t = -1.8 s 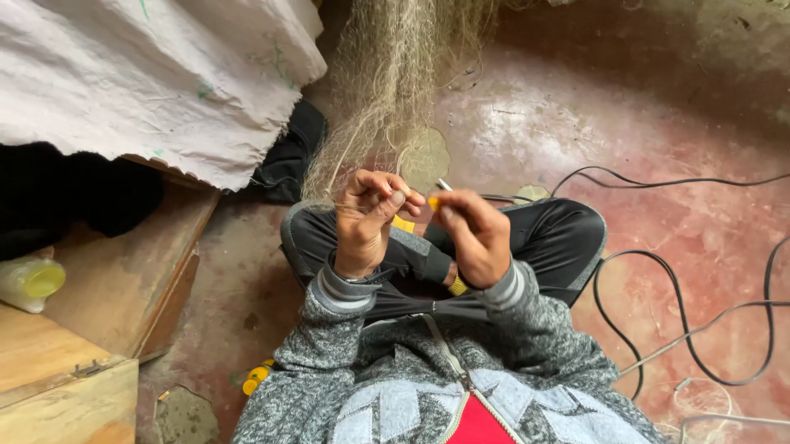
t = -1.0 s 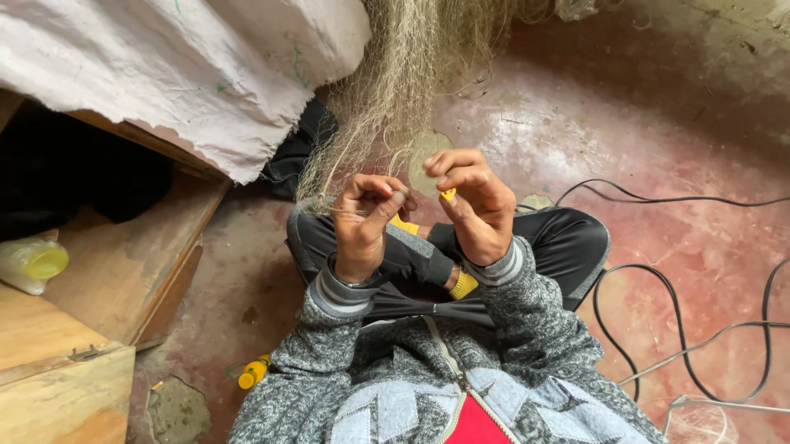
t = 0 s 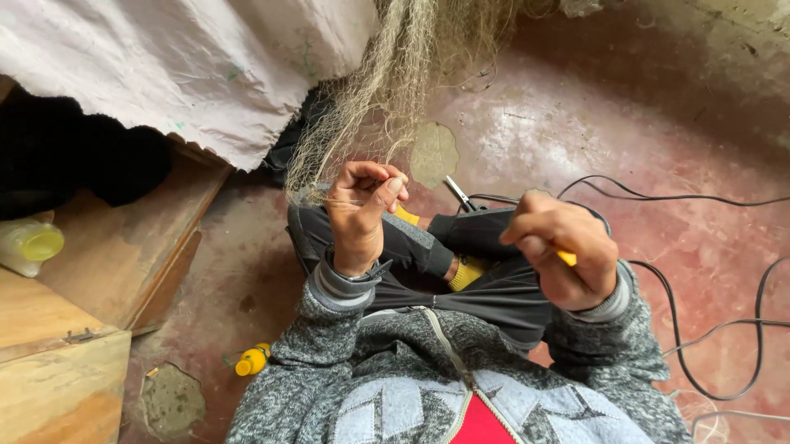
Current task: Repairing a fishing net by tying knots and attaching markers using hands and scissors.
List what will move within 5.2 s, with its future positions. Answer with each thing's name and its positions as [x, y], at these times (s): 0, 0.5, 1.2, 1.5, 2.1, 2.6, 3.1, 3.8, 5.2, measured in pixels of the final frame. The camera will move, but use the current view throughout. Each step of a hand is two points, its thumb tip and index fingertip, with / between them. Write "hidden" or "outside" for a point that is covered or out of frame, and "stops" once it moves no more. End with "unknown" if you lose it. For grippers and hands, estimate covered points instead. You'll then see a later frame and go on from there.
yellow netting needle: [565, 257] [444, 184] [420, 179] [418, 182] [407, 195] [403, 196] [431, 315] [335, 352] [412, 278]
pale fishing net: [393, 80] [383, 82] [378, 79] [380, 82] [378, 83] [379, 84] [391, 77] [399, 77] [387, 95]
left hand: [398, 179]/[384, 178] [394, 181]/[378, 184] [379, 186]/[369, 181] [386, 185]/[371, 180] [383, 186]/[368, 184] [378, 191]/[367, 184] [361, 195]/[365, 190] [350, 184]/[372, 182] [377, 190]/[380, 185]
right hand: [523, 238]/[505, 242] [413, 177]/[420, 157] [395, 182]/[387, 179] [394, 186]/[387, 182] [400, 184]/[385, 188] [398, 190]/[380, 190] [424, 298]/[384, 271] [339, 347]/[298, 311] [428, 282]/[402, 278]

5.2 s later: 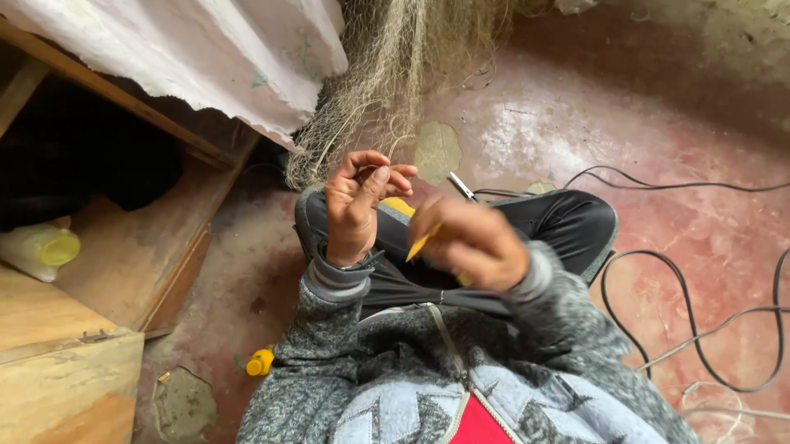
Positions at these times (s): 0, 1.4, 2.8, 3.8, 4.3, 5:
yellow netting needle: [420, 244] [407, 168] [498, 158] [587, 131] [517, 133] [466, 175]
left hand: [382, 168]/[385, 164] [389, 159]/[392, 155] [377, 157]/[381, 155] [372, 164]/[363, 158] [371, 163]/[358, 160] [370, 164]/[358, 163]
right hand: [435, 247]/[410, 245] [418, 164]/[407, 163] [477, 171]/[476, 145] [559, 144]/[547, 159] [496, 153]/[483, 163] [430, 161]/[420, 147]

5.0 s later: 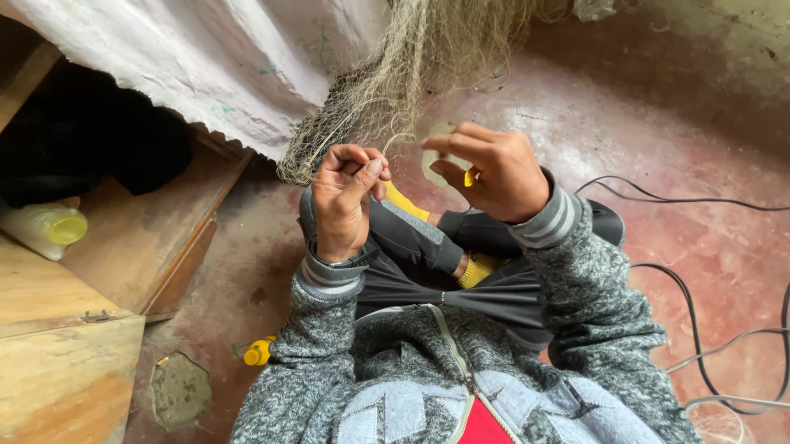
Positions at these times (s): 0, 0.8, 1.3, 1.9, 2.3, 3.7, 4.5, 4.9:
yellow netting needle: [470, 178] [492, 230] [363, 292] [398, 212] [420, 160] [402, 149] [397, 162] [410, 163]
left hand: [376, 161]/[364, 160] [358, 168]/[358, 163] [389, 180]/[370, 172] [370, 165]/[361, 164] [368, 162]/[359, 163] [376, 168]/[369, 168] stops
right hand: [435, 161]/[426, 147] [436, 211]/[423, 211] [314, 277]/[305, 267] [446, 175]/[421, 152] [415, 161]/[407, 155] [417, 138]/[401, 146] [407, 152]/[400, 153] [406, 161]/[402, 155]

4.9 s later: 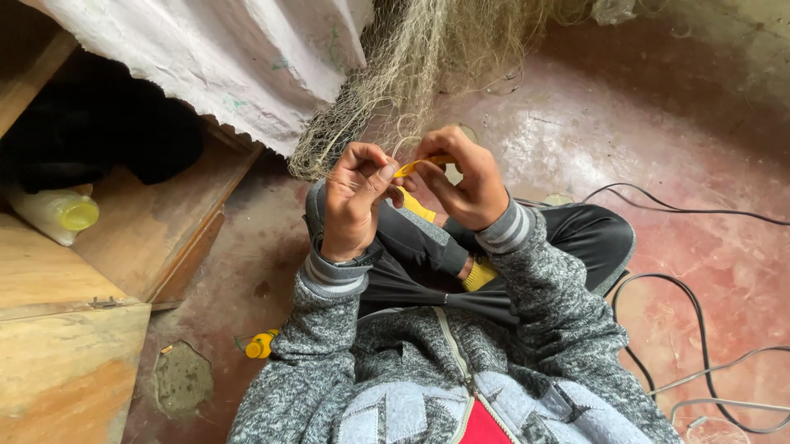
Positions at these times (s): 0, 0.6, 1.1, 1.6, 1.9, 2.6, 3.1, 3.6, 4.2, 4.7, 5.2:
yellow netting needle: [422, 164] [450, 176] [488, 141] [527, 163] [537, 82] [511, 50] [541, 129] [395, 129] [377, 174] [332, 356] [366, 336]
pale fishing net: [404, 72] [408, 71] [403, 70] [397, 68] [395, 69] [393, 57] [394, 55] [385, 46] [392, 46] [416, 43] [417, 53]
left hand: [388, 166]/[380, 163] [389, 161]/[384, 157] [367, 158]/[365, 154] [359, 156]/[356, 153] [359, 159]/[359, 153] [357, 162]/[355, 160] [341, 157]/[344, 156] [356, 163]/[358, 162] [380, 168]/[381, 169] [384, 164]/[387, 163] [404, 164]/[394, 157]
right hand: [418, 162]/[414, 155] [452, 173]/[450, 176] [491, 146]/[482, 139] [516, 176]/[506, 169] [547, 80]/[530, 84] [478, 37]/[480, 33] [542, 121]/[537, 116] [401, 94]/[391, 100] [390, 148]/[366, 132] [358, 320]/[333, 321] [356, 388]/[333, 407]

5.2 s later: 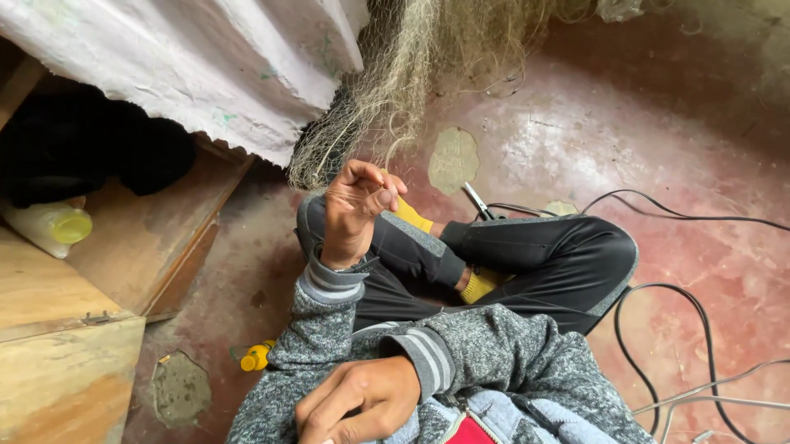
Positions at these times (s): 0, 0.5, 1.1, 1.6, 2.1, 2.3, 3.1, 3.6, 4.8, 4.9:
yellow netting needle: [361, 352] [394, 333] [541, 383] stops
scissors with dark handles: [479, 203] [479, 203] [479, 203] [475, 193] [443, 214] [446, 229] [477, 206] [422, 196] [440, 199] [441, 196]
pale fishing net: [401, 76] [409, 69] [401, 66] [386, 54] [380, 52] [385, 50] [409, 47] stops
left hand: [390, 192]/[379, 184] [366, 171]/[367, 185] [368, 171]/[373, 182] [350, 163]/[357, 169] [346, 153]/[352, 161] [352, 153]/[358, 160] [378, 155]/[383, 163] [384, 168]/[386, 173] stops
right hand: [333, 442]/outside [406, 334]/[380, 335] [667, 403]/[679, 370] [479, 199]/[486, 192] [444, 220]/[449, 219] [462, 240]/[458, 230] [475, 236]/[468, 202] [422, 232]/[414, 201] [448, 235]/[439, 207] [449, 231]/[443, 202]

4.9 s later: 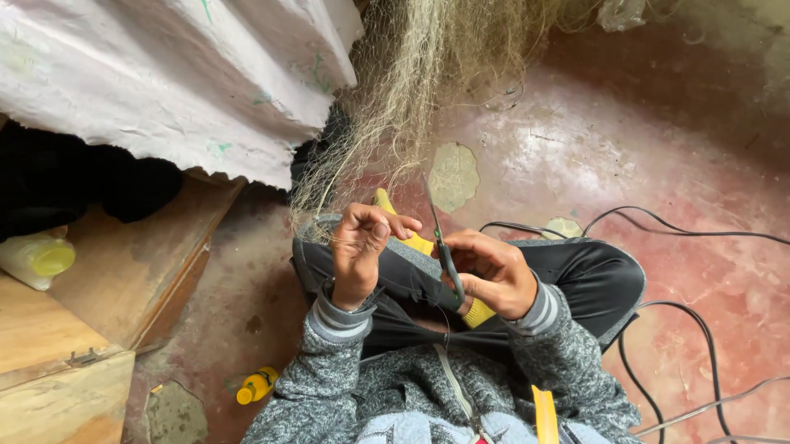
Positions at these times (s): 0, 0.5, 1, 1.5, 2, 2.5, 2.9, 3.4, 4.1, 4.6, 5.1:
yellow netting needle: [544, 416] [544, 416] [544, 416] [544, 416] [544, 416] [485, 280] [437, 170] [427, 168] [400, 180] [348, 279] hidden
scissors with dark handles: [442, 245] [437, 237] [439, 235] [444, 269] [492, 213] [519, 241] stops
pale fishing net: [401, 89] [395, 89] [395, 91] [397, 90] [393, 101] [400, 105] [399, 108] [388, 112] [388, 107] [400, 107] [408, 124]
left hand: [380, 224]/[382, 228] [383, 229]/[385, 232] [383, 232]/[384, 235] [376, 232]/[379, 235] [359, 228]/[364, 231] [365, 227]/[372, 227] [385, 229]/[380, 202] [358, 216]/[369, 213] [356, 224]/[367, 223] [370, 230]/[371, 208] [383, 258]/[390, 247]
right hand: [451, 282]/[443, 249] [440, 269]/[435, 236] [440, 267]/[436, 238] [448, 292]/[438, 260] [501, 215]/[501, 192] outside [454, 184]/[438, 184] [431, 182]/[425, 179] [407, 197]/[396, 194] [359, 326]/[368, 327] outside

